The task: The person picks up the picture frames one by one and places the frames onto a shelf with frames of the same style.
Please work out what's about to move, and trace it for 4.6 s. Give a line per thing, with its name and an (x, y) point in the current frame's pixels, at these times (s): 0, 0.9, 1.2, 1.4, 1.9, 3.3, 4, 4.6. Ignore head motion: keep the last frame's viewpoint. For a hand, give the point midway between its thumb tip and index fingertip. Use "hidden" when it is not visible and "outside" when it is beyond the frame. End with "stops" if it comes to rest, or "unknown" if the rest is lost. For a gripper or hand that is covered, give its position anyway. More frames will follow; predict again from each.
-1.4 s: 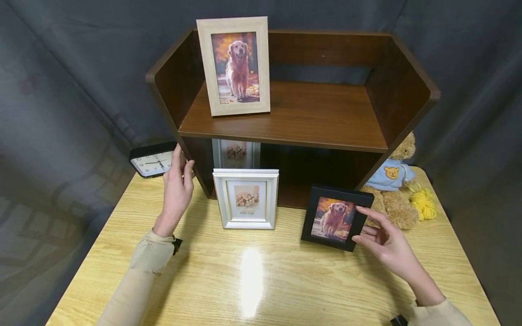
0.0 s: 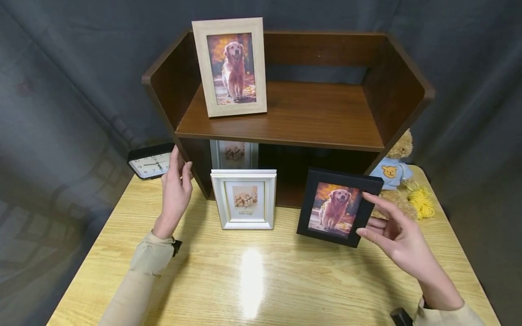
black picture frame with dog photo: (337, 208) (344, 189) (345, 182) (346, 177) (352, 158) (341, 91) (332, 78) (331, 74)
right hand: (367, 215) (378, 195) (381, 186) (383, 182) (397, 163) (382, 89) (366, 72) (366, 66)

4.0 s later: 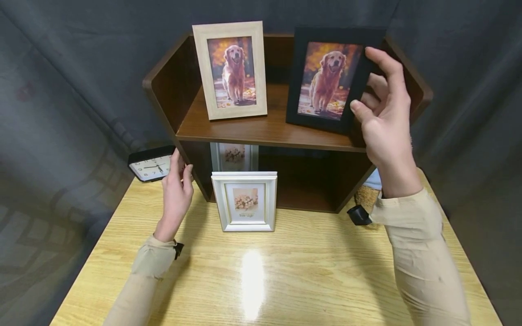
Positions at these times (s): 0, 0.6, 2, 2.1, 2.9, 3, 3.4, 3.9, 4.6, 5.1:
right hand: (365, 74) (365, 68) (370, 67) (371, 68) (363, 128) (359, 140) (334, 173) (307, 197) (286, 212) (277, 212)

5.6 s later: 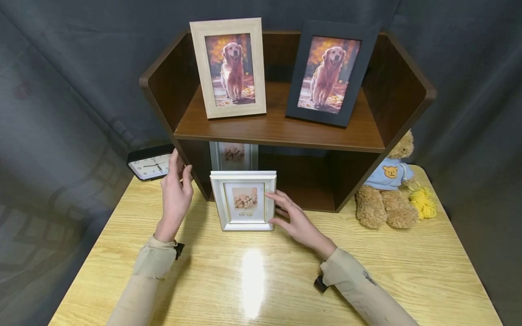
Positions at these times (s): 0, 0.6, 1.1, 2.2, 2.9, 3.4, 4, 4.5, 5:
white picture frame with gold trim: (245, 200) (245, 201) (244, 203) (261, 194) (284, 179) (295, 171) (299, 165) stops
right hand: (271, 209) (271, 206) (271, 206) (289, 198) (313, 180) (325, 171) (328, 163) stops

